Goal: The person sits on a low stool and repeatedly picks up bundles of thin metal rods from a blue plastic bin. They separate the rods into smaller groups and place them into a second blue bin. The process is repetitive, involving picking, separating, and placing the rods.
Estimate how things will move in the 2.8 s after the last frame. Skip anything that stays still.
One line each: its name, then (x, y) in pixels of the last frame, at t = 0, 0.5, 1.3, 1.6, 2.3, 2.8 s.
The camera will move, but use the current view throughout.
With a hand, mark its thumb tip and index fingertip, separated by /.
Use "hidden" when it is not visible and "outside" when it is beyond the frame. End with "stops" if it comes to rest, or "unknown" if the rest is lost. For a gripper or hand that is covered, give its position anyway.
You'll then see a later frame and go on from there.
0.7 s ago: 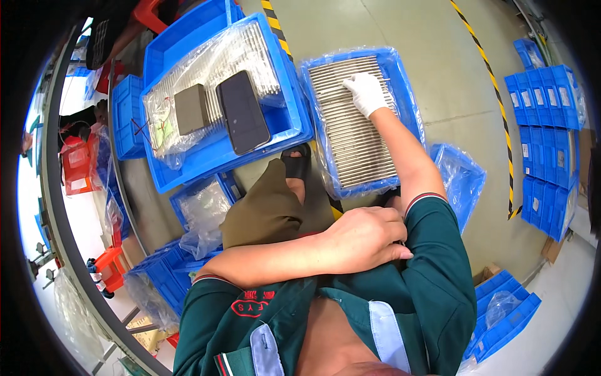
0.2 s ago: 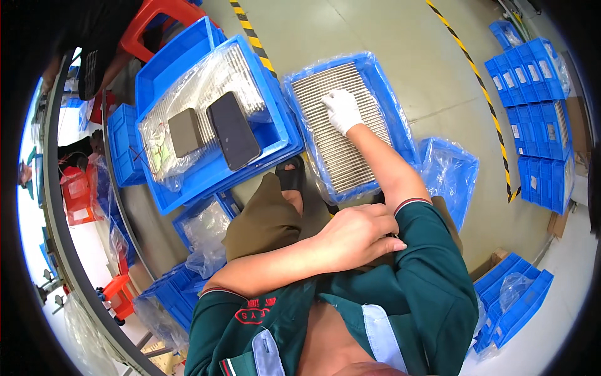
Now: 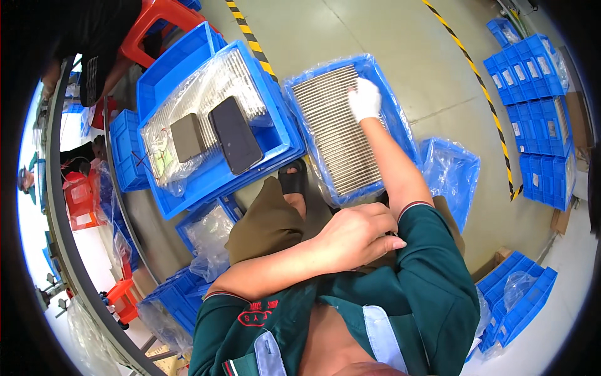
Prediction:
left hand: (400, 247)/(391, 234) (402, 244)/(397, 231) (403, 244)/(397, 232) (406, 244)/(399, 232) (401, 225)/(392, 219) (377, 203)/(371, 202)
right hand: (350, 89)/(354, 86) (378, 83)/(377, 95) (373, 94)/(375, 104) (374, 90)/(372, 97) (453, 185)/(450, 189) (438, 221)/(439, 220)

